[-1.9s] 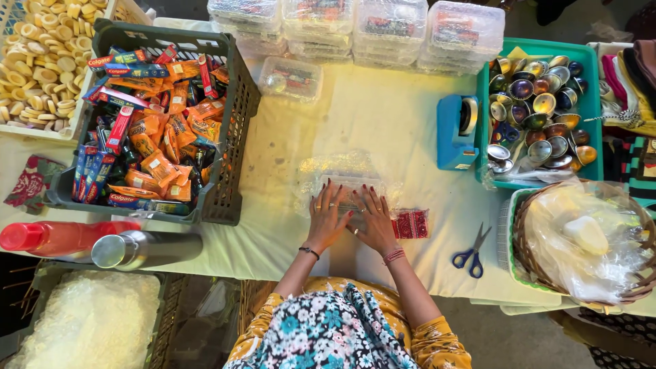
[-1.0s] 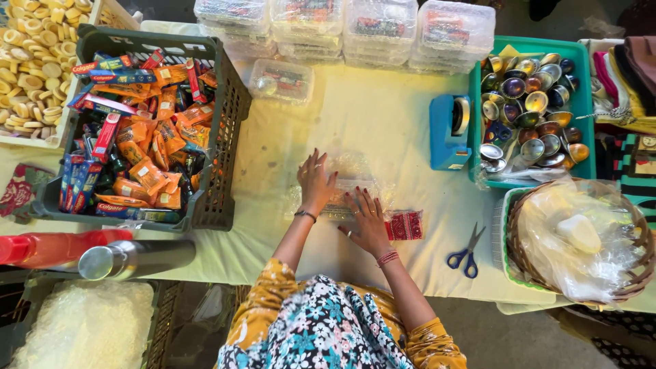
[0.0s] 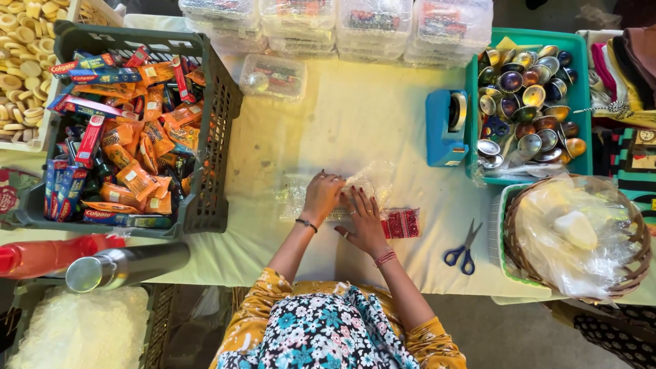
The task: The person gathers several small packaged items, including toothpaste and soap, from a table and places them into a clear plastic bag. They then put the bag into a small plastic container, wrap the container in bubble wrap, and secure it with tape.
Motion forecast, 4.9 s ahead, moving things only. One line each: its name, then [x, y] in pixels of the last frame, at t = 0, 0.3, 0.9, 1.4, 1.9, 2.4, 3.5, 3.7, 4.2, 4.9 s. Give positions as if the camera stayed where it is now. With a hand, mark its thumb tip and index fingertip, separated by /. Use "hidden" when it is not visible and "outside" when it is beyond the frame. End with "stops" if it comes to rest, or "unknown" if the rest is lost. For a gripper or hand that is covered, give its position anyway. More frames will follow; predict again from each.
left hand: [340, 186]/[344, 184] [338, 196]/[343, 186] [341, 210]/[344, 194] [321, 201]/[316, 184] [342, 195]/[347, 177] [342, 196]/[350, 180] [342, 197]/[351, 180] [342, 197]/[351, 180] [341, 197]/[350, 181] [341, 194]/[337, 173]
right hand: [336, 229]/[344, 193] [337, 230]/[343, 195] [341, 227]/[351, 192] [339, 224]/[349, 191] [348, 214]/[354, 181] [385, 185]/[392, 174] [464, 150]/[466, 147] [461, 154]/[466, 154] [452, 161]/[462, 159] [350, 186]/[356, 180]

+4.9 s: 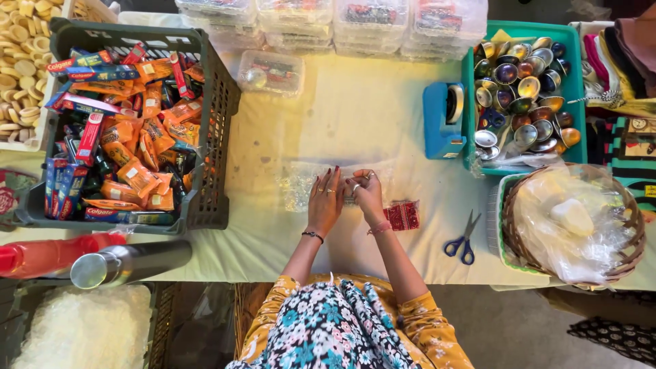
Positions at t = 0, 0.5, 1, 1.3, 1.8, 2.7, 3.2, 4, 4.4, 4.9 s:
small clear plastic container with toiletries: [341, 190] [341, 189] [340, 189] [340, 189] [341, 188] [341, 189] [351, 203] [355, 201] [356, 206] [350, 211]
bubble wrap sheet: [337, 188] [337, 187] [336, 187] [336, 187] [337, 186] [337, 185] [351, 200] [354, 202] [354, 207] [349, 211]
left hand: [341, 188]/[336, 167] [341, 189]/[339, 169] [342, 190]/[342, 184] [342, 189]/[341, 185] [342, 189]/[339, 183] [341, 188]/[339, 166] [335, 190]/[324, 187] [352, 194]/[347, 182] [353, 196]/[352, 191] [349, 199]/[347, 196]
right hand: [349, 180]/[355, 174] [356, 178]/[358, 175] [358, 179]/[363, 176] [353, 178]/[356, 176] [347, 180]/[355, 179] [354, 217]/[361, 226] [369, 199]/[378, 189] [375, 193]/[376, 190] [373, 192]/[374, 190] [368, 193]/[373, 189]

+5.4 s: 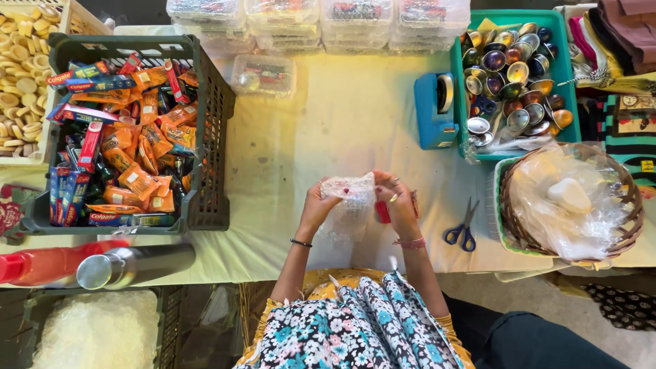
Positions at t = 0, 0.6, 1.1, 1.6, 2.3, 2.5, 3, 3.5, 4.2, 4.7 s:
left hand: [344, 194]/[344, 186] [347, 185]/[342, 184] [339, 192]/[336, 169] [341, 184]/[330, 173] [342, 187]/[338, 178] [335, 185]/[335, 177] [341, 193]/[340, 181] [344, 193]/[343, 191] [346, 191]/[346, 182] [347, 212]/[341, 187]
right hand: [378, 187]/[373, 175] [360, 193]/[366, 189] [363, 184]/[373, 176] [361, 189]/[362, 190] [352, 186]/[358, 180] [354, 189]/[352, 185] [351, 186]/[354, 178] [365, 191]/[363, 181] [355, 192]/[354, 180] [361, 199]/[360, 190]

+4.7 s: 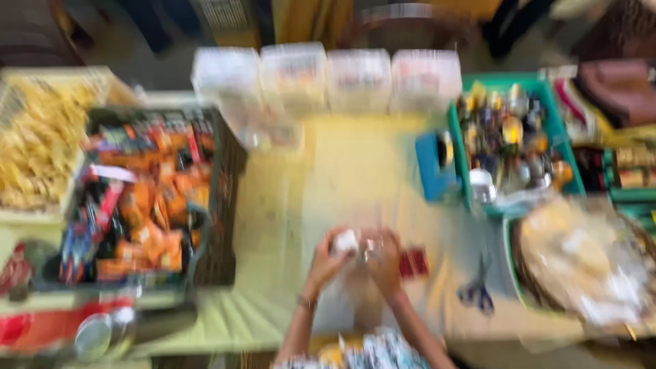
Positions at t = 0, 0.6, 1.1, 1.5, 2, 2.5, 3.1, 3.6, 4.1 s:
left hand: [353, 258]/[345, 233] [343, 248]/[341, 228] [350, 246]/[343, 232] [353, 247]/[344, 232] [354, 245]/[344, 231] [357, 245]/[345, 231] [357, 246]/[345, 232] [357, 243]/[344, 229] [363, 248]/[348, 230]
right hand: [366, 244]/[364, 236] [359, 258]/[349, 244] [369, 254]/[360, 246] [454, 174]/[465, 168] [449, 168]/[449, 168] [456, 175]/[455, 172] [453, 184]/[460, 182] [408, 214]/[415, 213] [373, 244]/[381, 241]

